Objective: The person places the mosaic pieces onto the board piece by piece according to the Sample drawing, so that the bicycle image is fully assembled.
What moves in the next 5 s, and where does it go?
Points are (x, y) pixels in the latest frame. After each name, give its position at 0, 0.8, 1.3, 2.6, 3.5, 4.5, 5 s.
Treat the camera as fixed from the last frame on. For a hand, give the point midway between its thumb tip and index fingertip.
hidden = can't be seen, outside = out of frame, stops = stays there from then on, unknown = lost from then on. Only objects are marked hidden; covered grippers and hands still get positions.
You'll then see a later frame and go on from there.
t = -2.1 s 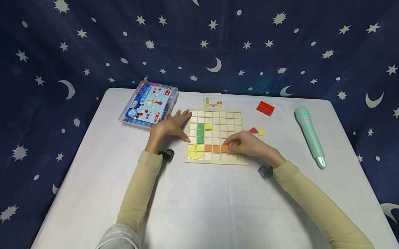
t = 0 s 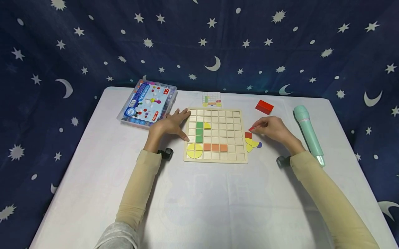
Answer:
red quarter-circle tile: (252, 129) (249, 129) (244, 127) (232, 142) stops
right hand: (255, 129) (250, 128) (245, 125) (234, 140) (236, 135) (251, 135) (249, 135)

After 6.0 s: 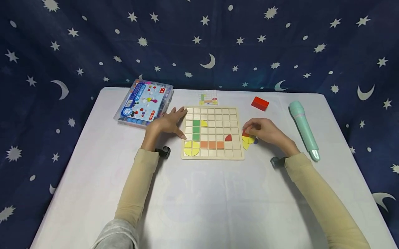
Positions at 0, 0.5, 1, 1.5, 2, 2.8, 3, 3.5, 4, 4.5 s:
red square tile: (246, 133) (241, 133) (237, 136) stops
yellow quarter-circle tile: (245, 138) hidden hidden hidden hidden (246, 138) (246, 138) (245, 136) (241, 139) (235, 139)
right hand: (247, 131) (244, 131) (240, 136) (238, 138) (244, 136) (248, 139) (248, 139) (247, 135) (242, 136) (237, 138)

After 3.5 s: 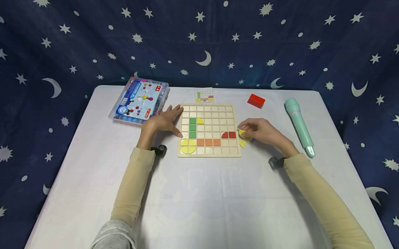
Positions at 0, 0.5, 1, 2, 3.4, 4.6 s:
yellow quarter-circle tile: (241, 133) (237, 136) (232, 137) (226, 143) stops
right hand: (244, 132) (239, 134) (234, 136) (226, 142) (250, 138) (248, 139)

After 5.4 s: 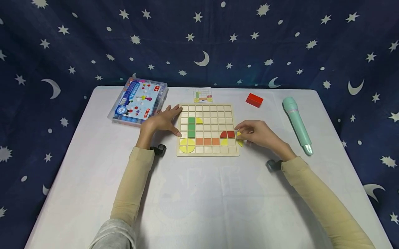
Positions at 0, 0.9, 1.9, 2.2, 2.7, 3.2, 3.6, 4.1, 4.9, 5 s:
yellow quarter-circle tile: (239, 134) (231, 142) stops
yellow quarter-circle tile: (241, 144) (241, 144) (241, 144) (241, 143) (241, 141) (241, 140) (237, 138) (231, 141) (225, 149) (225, 148)
right hand: (238, 135) (232, 140) (239, 138) (243, 140) (242, 143) (243, 140) (240, 137) (234, 140) (226, 148) (226, 148)

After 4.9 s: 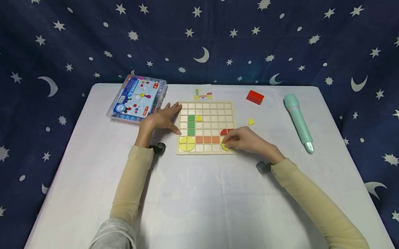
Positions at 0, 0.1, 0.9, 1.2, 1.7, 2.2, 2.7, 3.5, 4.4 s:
yellow quarter-circle tile: (251, 122) (251, 122) (251, 122) (251, 122) (251, 122) (251, 122) (251, 121) (250, 123) (239, 138)
right hand: (226, 146) (226, 146) (228, 146) (234, 139) (247, 127) (255, 122) (255, 120) (250, 124) (242, 137)

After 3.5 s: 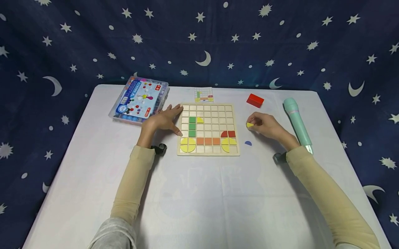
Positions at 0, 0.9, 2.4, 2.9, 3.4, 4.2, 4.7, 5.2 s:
yellow quarter-circle tile: (250, 125) (240, 140) (233, 148) stops
small blue semicircle tile: (248, 143) (248, 143) hidden hidden (248, 143) (245, 141) (237, 138) (228, 140)
right hand: (251, 126) (242, 139) (235, 145) (243, 140) (250, 141) (248, 141) (238, 138) (227, 140)

